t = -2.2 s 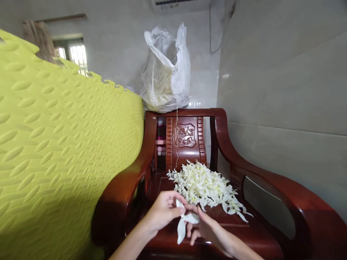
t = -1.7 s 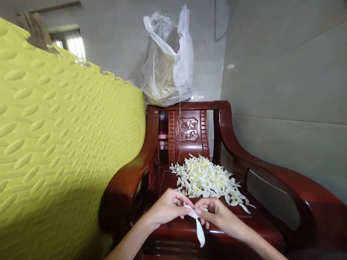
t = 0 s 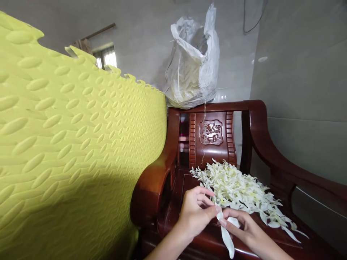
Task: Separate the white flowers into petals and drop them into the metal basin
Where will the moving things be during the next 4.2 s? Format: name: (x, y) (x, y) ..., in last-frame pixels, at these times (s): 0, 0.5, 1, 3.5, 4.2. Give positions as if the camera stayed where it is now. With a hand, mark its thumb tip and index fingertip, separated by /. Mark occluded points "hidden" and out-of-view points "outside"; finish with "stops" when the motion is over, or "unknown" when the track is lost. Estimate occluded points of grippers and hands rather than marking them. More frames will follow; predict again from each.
white flower: (224, 224) (226, 212) outside hidden outside
left hand: (220, 208)/(215, 196) (224, 208)/(221, 194) (242, 252)/(249, 244) outside (206, 241)/(203, 257)

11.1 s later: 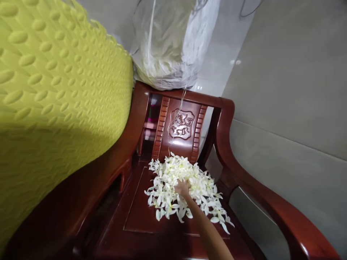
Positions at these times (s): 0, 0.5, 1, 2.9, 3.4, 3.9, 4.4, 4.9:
white flower: hidden hidden outside hidden outside outside outside (216, 252)
pile of white flowers: (183, 188) (176, 199) (175, 201) (182, 199) stops
right hand: (175, 177)/(176, 174) (169, 197)/(170, 192) (181, 186)/(185, 190) outside unknown

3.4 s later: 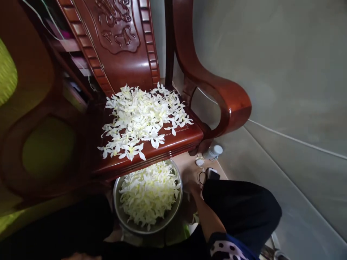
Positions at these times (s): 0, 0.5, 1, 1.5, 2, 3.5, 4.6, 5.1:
white flower: (120, 237) (117, 223) (125, 161) (85, 124) (103, 131) outside (7, 188) (93, 115)

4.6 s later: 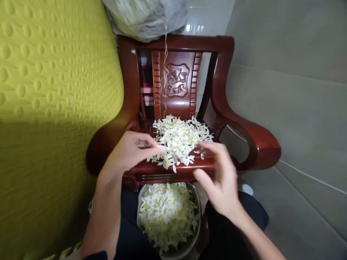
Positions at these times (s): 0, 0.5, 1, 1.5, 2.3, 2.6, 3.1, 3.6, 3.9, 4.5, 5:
white flower: (162, 149) (183, 132) (184, 139) (171, 152) (176, 150) (168, 139) (172, 132) (171, 134) (171, 131) (181, 132) (179, 134)
left hand: (163, 152)/(160, 151) (177, 136)/(177, 140) (179, 141)/(174, 146) (171, 142)/(173, 140) (179, 135)/(174, 143) (167, 127)/(165, 134) (172, 132)/(168, 140) (170, 129)/(167, 137) (170, 128)/(169, 135) (177, 127)/(176, 136) (179, 130)/(179, 136)
right hand: (189, 166)/(196, 144) (186, 134)/(186, 141) (185, 137)/(188, 150) (170, 154)/(168, 169) (177, 148)/(178, 161) (180, 138)/(177, 143) (182, 134)/(179, 132) (186, 129)/(187, 132) (181, 135)/(183, 141) (188, 134)/(185, 138) (185, 134)/(185, 143)

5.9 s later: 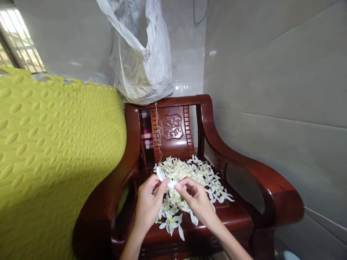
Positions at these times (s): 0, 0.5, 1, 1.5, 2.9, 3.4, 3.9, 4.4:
white flower: (168, 181) (164, 193) (173, 190) (175, 189) (177, 187) (183, 192) (185, 183) (186, 185)
left hand: (167, 181)/(167, 186) (171, 194)/(164, 195) (171, 191)/(164, 184) (174, 188)/(166, 185) (171, 187)/(173, 188) (176, 193)/(177, 200) (188, 194)/(189, 201) (182, 193)/(180, 203)
right hand: (175, 188)/(176, 191) (174, 204)/(175, 206) (177, 191)/(178, 196) (181, 187)/(182, 193) (182, 185)/(180, 192) (182, 192)/(184, 197) (184, 180)/(185, 184) (184, 188)/(188, 189)

